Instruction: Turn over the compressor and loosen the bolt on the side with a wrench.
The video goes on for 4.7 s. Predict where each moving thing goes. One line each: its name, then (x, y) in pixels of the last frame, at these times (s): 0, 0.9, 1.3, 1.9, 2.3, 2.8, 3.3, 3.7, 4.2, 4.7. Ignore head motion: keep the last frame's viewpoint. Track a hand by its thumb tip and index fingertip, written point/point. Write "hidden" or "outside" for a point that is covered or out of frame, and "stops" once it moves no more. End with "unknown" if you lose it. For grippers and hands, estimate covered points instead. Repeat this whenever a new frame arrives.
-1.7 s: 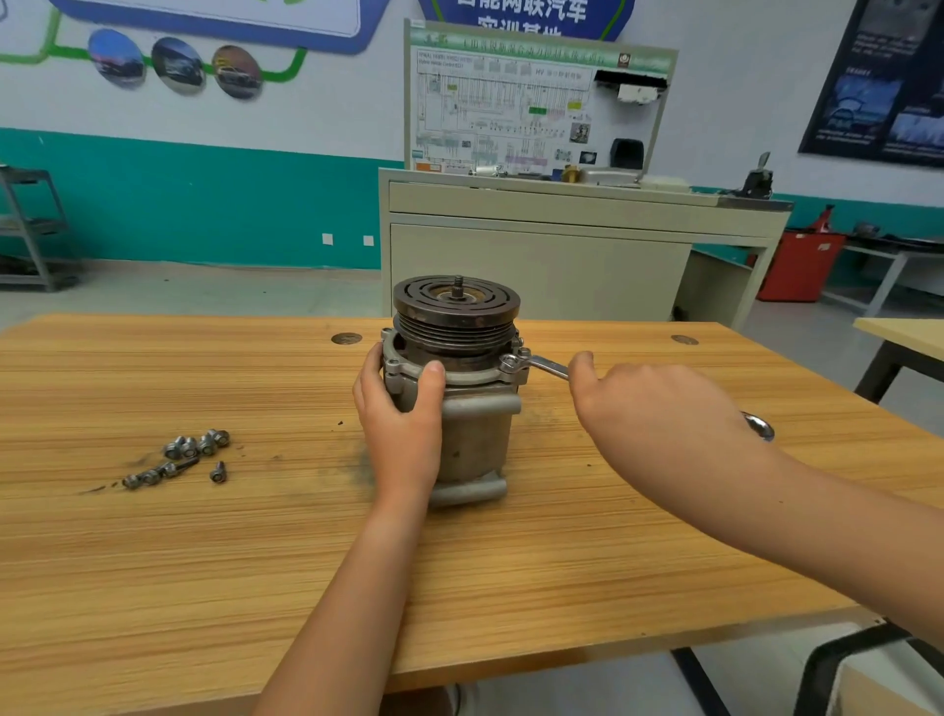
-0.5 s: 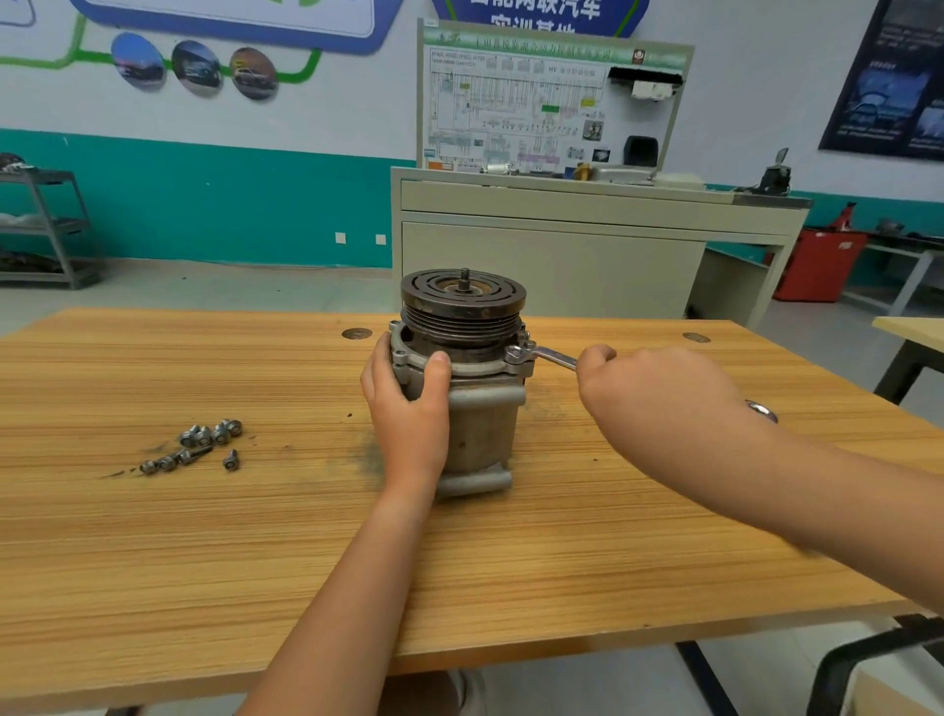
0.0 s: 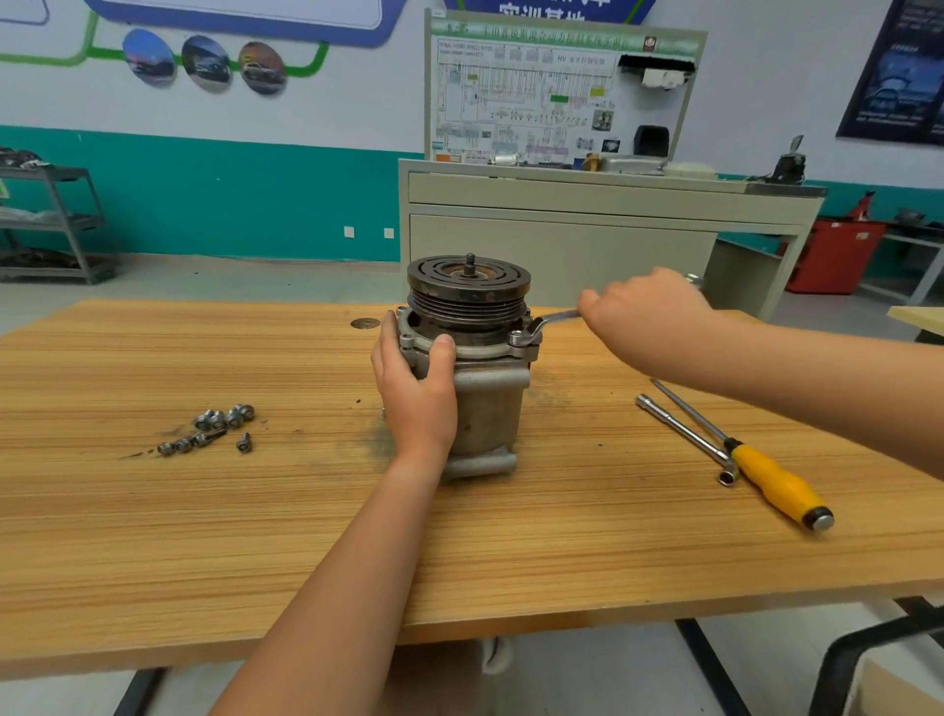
offset ring wrench: (608, 307) (640, 361) (599, 302) (620, 361) (625, 349) (594, 292) (637, 367) (586, 308) (640, 359) (625, 354)
right hand: (612, 309)/(600, 306) (625, 354)/(571, 300) (601, 299)/(581, 291) (596, 354)/(566, 318) (613, 345)/(572, 300) (580, 308)/(579, 300) (619, 357)/(572, 305) (591, 309)/(574, 301) (626, 353)/(590, 318) (600, 353)/(588, 316)

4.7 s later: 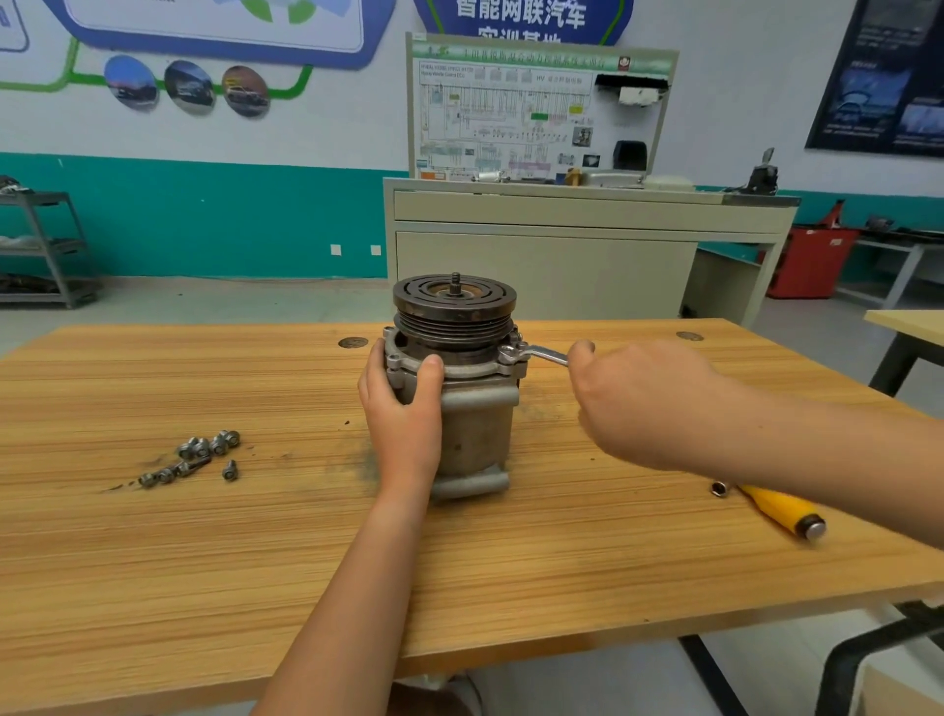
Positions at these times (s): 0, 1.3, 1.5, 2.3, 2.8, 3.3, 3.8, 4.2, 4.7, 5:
offset ring wrench: (612, 369) (621, 365) (609, 335) (623, 369) (616, 365) (570, 337) (621, 369) (616, 338) (634, 344) (631, 351)
right hand: (588, 369)/(574, 332) (610, 360)/(556, 307) (614, 324)/(584, 312) (615, 357)/(563, 313) (593, 357)/(540, 297) (553, 325)/(547, 319) (601, 361)/(560, 315) (591, 334)/(578, 335) (595, 336)/(581, 327) (594, 341)/(568, 329)

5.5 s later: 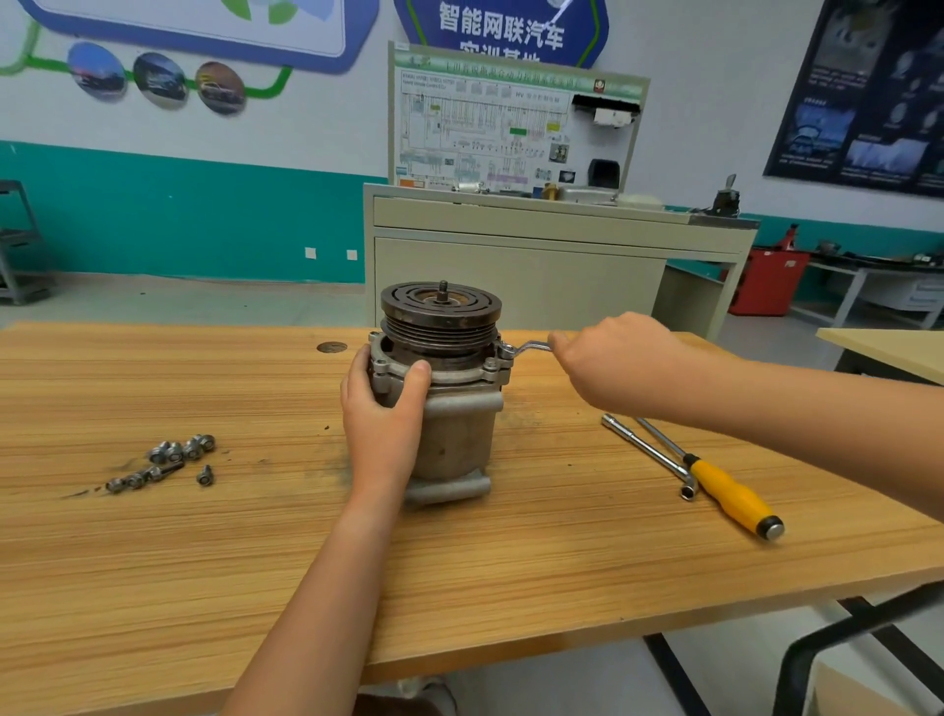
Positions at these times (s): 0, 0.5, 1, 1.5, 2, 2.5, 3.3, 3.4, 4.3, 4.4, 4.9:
offset ring wrench: (597, 347) (568, 329) (593, 378) (591, 346) (550, 307) (589, 386) (516, 321) (549, 304) (612, 368) (606, 361) (579, 308)
right hand: (578, 346)/(562, 339) (556, 322)/(541, 300) (577, 365)/(558, 350) (569, 350)/(567, 356) (532, 296)/(521, 288) (562, 367)/(538, 346) (523, 320)/(495, 308) (539, 307)/(525, 288) (564, 377)/(556, 350) (570, 361)/(570, 354) (562, 319)/(561, 314)

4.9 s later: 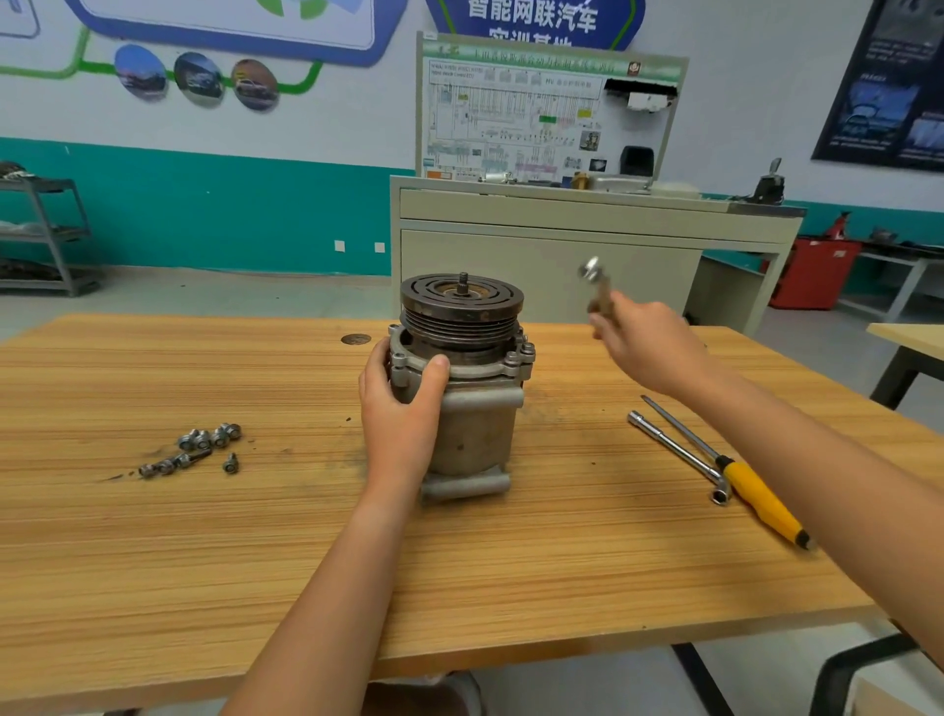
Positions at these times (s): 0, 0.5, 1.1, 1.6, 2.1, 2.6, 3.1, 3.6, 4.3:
offset ring wrench: (606, 301) (618, 387) (611, 327) (627, 268) (603, 375) (598, 306) (628, 336) (618, 382) (627, 251)
left hand: (436, 353)/(393, 327) (436, 353)/(392, 327) (436, 354)/(351, 327) (434, 354)/(347, 327) (435, 353)/(358, 324) (433, 355)/(348, 326) (432, 353)/(352, 330) stops
right hand: (587, 312)/(587, 307) (619, 377)/(576, 330) (591, 322)/(572, 309) (615, 294)/(599, 257) (600, 371)/(561, 343) (592, 318)/(577, 312) (636, 336)/(604, 304) (596, 377)/(568, 339) (605, 265)/(591, 223)

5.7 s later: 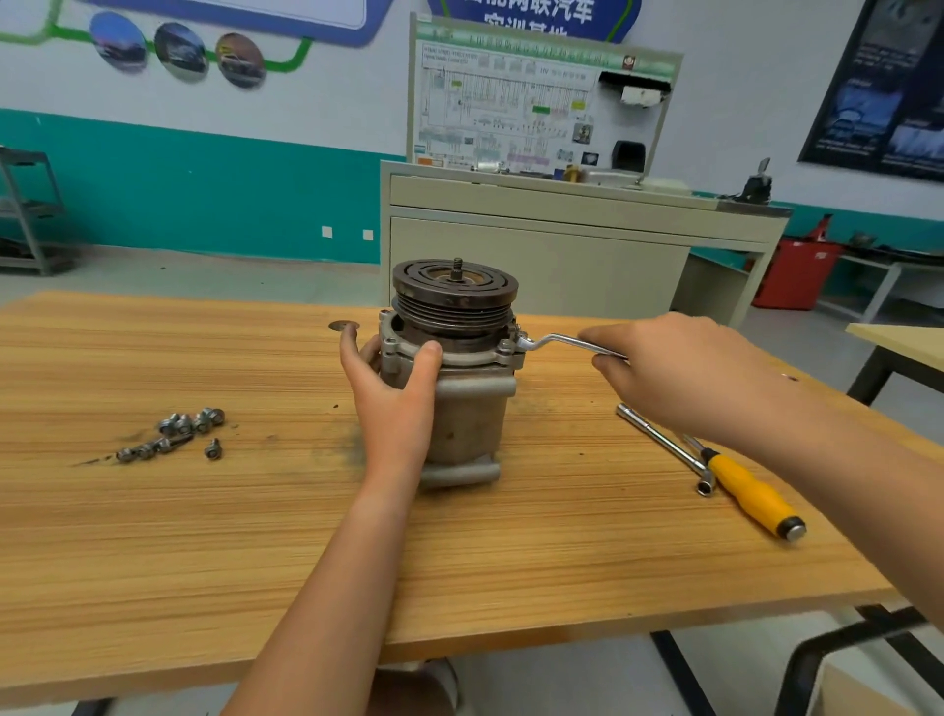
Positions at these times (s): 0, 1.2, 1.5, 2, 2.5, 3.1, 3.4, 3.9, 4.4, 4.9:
offset ring wrench: (631, 359) (616, 363) (625, 339) (621, 340) (597, 281) (623, 361) (603, 364) (616, 349) (539, 303) (603, 373)
right hand: (586, 334)/(561, 319) (597, 354)/(531, 292) (590, 330)/(517, 289) (607, 340)/(549, 297) (581, 293)/(575, 258) (607, 347)/(562, 318) (595, 373)/(562, 333) (597, 345)/(534, 293) (543, 304)/(523, 298) (588, 361)/(564, 344)

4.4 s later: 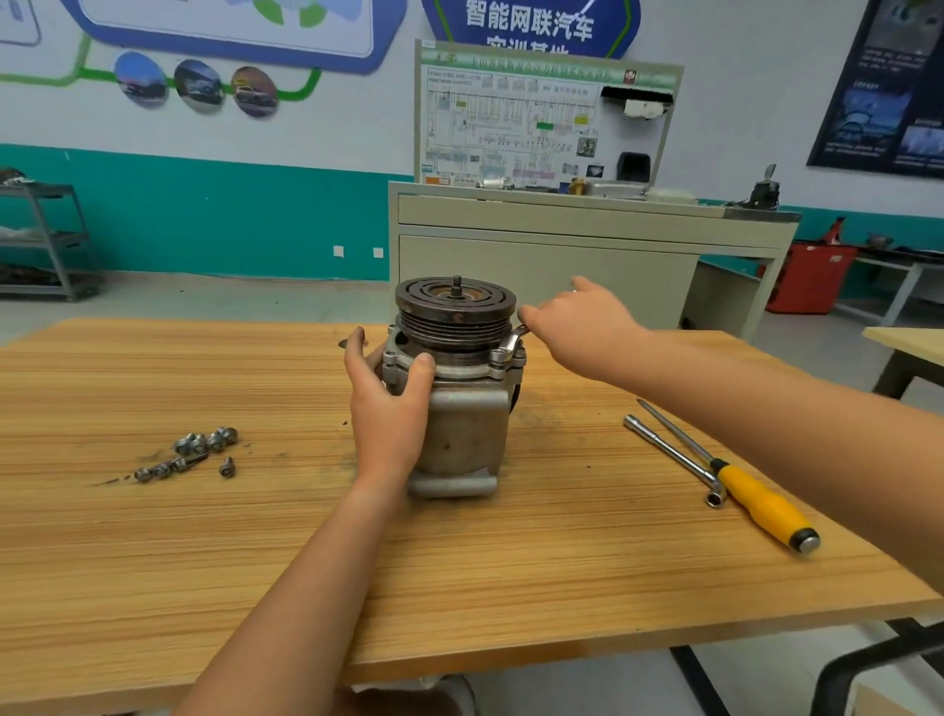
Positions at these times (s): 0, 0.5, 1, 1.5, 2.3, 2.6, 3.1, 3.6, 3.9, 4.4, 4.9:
offset ring wrench: (540, 317) (603, 386) (608, 357) (571, 294) (614, 372) (602, 358) (590, 332) (604, 366) (581, 391) (554, 423) (607, 410)
left hand: (421, 355)/(363, 322) (420, 353)/(362, 324) (420, 355)/(362, 325) (422, 354)/(356, 321) (423, 353)/(356, 325) (423, 353)/(356, 325) (421, 352)/(355, 321) (426, 350)/(363, 312) (496, 363)/(510, 336) (493, 358)/(500, 356) (444, 378)/(397, 310)
right hand: (544, 318)/(525, 313) (588, 374)/(564, 358) (567, 367)/(578, 355) (555, 301)/(542, 281) (609, 367)/(542, 318) (587, 349)/(538, 317) (573, 333)/(561, 315) (585, 358)/(564, 352) (562, 379)/(547, 377) (534, 404)/(522, 398) (576, 399)/(556, 366)

